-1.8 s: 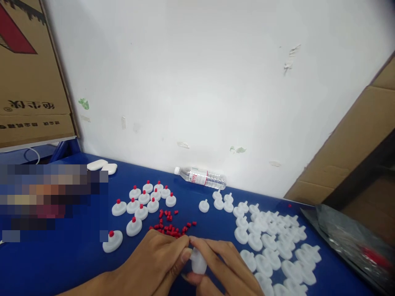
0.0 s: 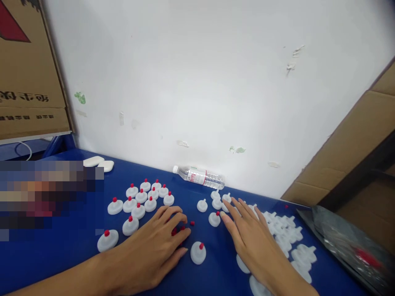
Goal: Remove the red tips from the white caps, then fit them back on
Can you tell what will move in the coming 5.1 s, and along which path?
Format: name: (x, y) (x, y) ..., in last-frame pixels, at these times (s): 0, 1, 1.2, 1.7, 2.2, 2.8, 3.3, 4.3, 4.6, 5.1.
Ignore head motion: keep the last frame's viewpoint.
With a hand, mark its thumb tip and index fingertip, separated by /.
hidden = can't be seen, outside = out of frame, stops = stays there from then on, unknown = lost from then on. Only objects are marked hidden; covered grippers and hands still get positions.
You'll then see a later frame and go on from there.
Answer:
white plastic cap: (225, 207) (226, 207) (233, 206) (203, 247) (197, 251) (195, 259) (197, 250) hidden hidden (218, 235)
small red tip: hidden hidden hidden hidden (190, 244) (188, 256) hidden hidden hidden (217, 226)
left hand: (185, 248)/(193, 239) (182, 239)/(195, 239) (181, 237)/(194, 238) (179, 238)/(200, 238) (185, 245)/(198, 235) (185, 252)/(185, 274) (183, 261)/(185, 279) (182, 247)/(196, 226) (183, 244)/(195, 230) (183, 244)/(193, 237)
right hand: (222, 220)/(222, 201) (226, 215)/(223, 202) (227, 215)/(227, 200) (207, 250)/(197, 251) (206, 257)/(194, 261) (199, 264)/(193, 267) (193, 274)/(190, 274) (222, 224)/(211, 217) (223, 223)/(213, 222) (222, 225)/(212, 226)

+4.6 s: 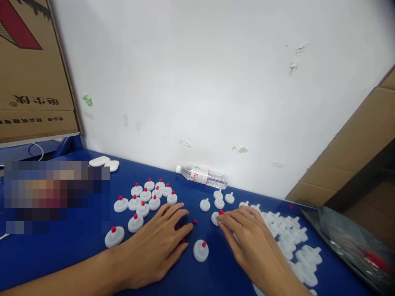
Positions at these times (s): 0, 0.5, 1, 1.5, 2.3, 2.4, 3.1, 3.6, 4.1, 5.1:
white plastic cap: (205, 205) (205, 205) (205, 205) (205, 205) (205, 205) (205, 205) (205, 205) (205, 204) (200, 199) (190, 209)
left hand: (186, 242)/(198, 229) (187, 241)/(197, 235) (186, 241)/(194, 241) (184, 241)/(196, 242) (181, 241)/(198, 248) (182, 242)/(199, 249) (181, 240)/(197, 249) (183, 241)/(197, 253) (182, 240)/(198, 250) (175, 204)/(189, 206)
right hand: (226, 221)/(216, 221) (226, 223)/(216, 225) (223, 223)/(218, 226) (222, 224)/(213, 221) (214, 224)/(207, 202) (210, 224)/(206, 201) (208, 230)/(206, 208) (203, 228)/(201, 205) (205, 224)/(200, 206) (194, 215)/(192, 219)

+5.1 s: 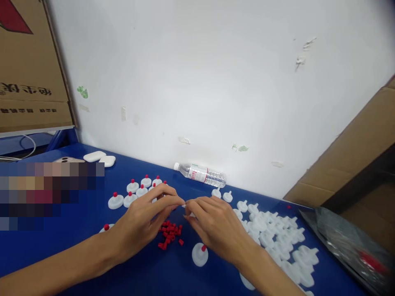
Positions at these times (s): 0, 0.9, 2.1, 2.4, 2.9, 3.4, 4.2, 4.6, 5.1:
white plastic cap: (187, 208) (185, 211) (186, 218) (183, 220) (181, 220) (175, 222) (202, 203) (198, 212) (198, 212)
small red tip: hidden hidden (176, 232) hidden hidden hidden (206, 198) (201, 206) (201, 206)
left hand: (171, 202)/(185, 205) (174, 206)/(182, 213) (175, 237)/(190, 214) (184, 246)/(191, 229) (175, 245)/(177, 245) (177, 242)/(184, 237) (179, 253)/(191, 242) (180, 245)/(185, 252) (185, 235)/(191, 233)
right hand: (191, 214)/(189, 218) (189, 216)/(187, 223) (187, 237)/(179, 247) (185, 235)/(173, 240) (186, 238)/(166, 228) (186, 238)/(170, 227) (206, 199)/(203, 200) (216, 188)/(213, 188) (212, 202)/(211, 201)

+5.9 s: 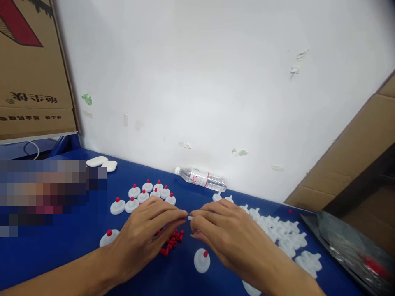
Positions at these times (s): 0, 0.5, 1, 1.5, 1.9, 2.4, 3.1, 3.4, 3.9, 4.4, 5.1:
white plastic cap: (191, 218) (190, 229) (190, 240) (191, 242) (191, 244) (190, 244) (206, 225) (211, 220) (218, 212) stops
small red tip: (185, 221) (185, 220) hidden hidden hidden hidden (191, 216) (212, 187) hidden hidden hidden
left hand: (180, 220)/(188, 218) (181, 219)/(188, 222) (174, 234)/(186, 238) (174, 234)/(187, 228) (180, 233)/(175, 252) (183, 232)/(175, 254) (179, 227)/(180, 240) (177, 227)/(177, 242) (181, 235)/(186, 246) (188, 254)/(204, 238) (184, 236)/(202, 242)
right hand: (198, 230)/(194, 233) (193, 231)/(192, 241) (191, 248)/(187, 261) (192, 248)/(188, 263) (194, 252)/(191, 268) (189, 253)/(188, 267) (200, 226)/(194, 228) (213, 201)/(208, 199) (218, 199)/(220, 211) (217, 198)/(213, 196) (208, 203)/(206, 196)

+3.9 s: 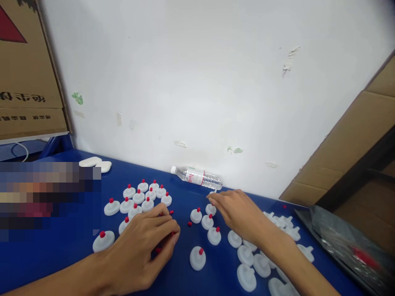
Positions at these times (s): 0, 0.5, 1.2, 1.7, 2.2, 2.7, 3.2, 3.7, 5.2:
white plastic cap: hidden hidden (208, 197) (188, 215) (187, 217) (189, 217) (177, 240) hidden (193, 228)
small red tip: hidden hidden hidden hidden hidden (178, 216) (168, 241) (166, 252) (196, 220)
left hand: (174, 234)/(180, 245) (183, 253)/(198, 236) (178, 235)/(196, 241) (169, 218)/(185, 216) (167, 218)/(181, 222) (177, 215)/(177, 218) (167, 262)/(189, 226) (167, 279)/(173, 262) (175, 237)/(184, 233)
right hand: (213, 197)/(215, 209) (212, 196)/(209, 194) (202, 201)/(200, 195) (191, 218)/(189, 225) (190, 221)/(186, 225) (190, 220)/(190, 232) (182, 247)/(174, 257) (179, 258)/(171, 266) (196, 222)/(193, 226)

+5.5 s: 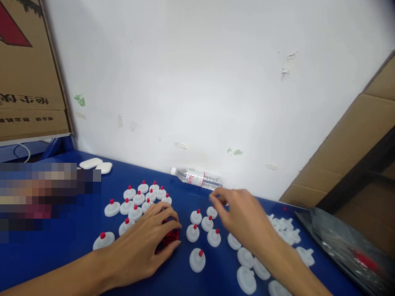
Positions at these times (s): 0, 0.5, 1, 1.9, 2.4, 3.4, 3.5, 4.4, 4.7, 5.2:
white plastic cap: (223, 201) (224, 201) (215, 191) (188, 216) (192, 215) (186, 218) (184, 220) (191, 209) (187, 208) (181, 213)
small red tip: hidden hidden hidden hidden hidden (173, 216) (171, 218) (192, 199) (185, 200) (182, 206)
left hand: (176, 239)/(183, 234) (176, 237)/(183, 245) (176, 228)/(185, 230) (170, 214)/(178, 210) (171, 217)/(181, 211) (167, 217)/(179, 218) (165, 220)/(179, 222) (173, 236)/(179, 234) (172, 236)/(179, 241) (174, 235)/(180, 244)
right hand: (213, 198)/(211, 201) (223, 200)/(220, 193) (212, 194)/(210, 186) (201, 231)/(180, 226) (195, 220)/(183, 222) (201, 223)/(177, 228) (195, 226)/(177, 233) (196, 215)/(185, 207) (190, 225)/(180, 207) (228, 191)/(224, 188)

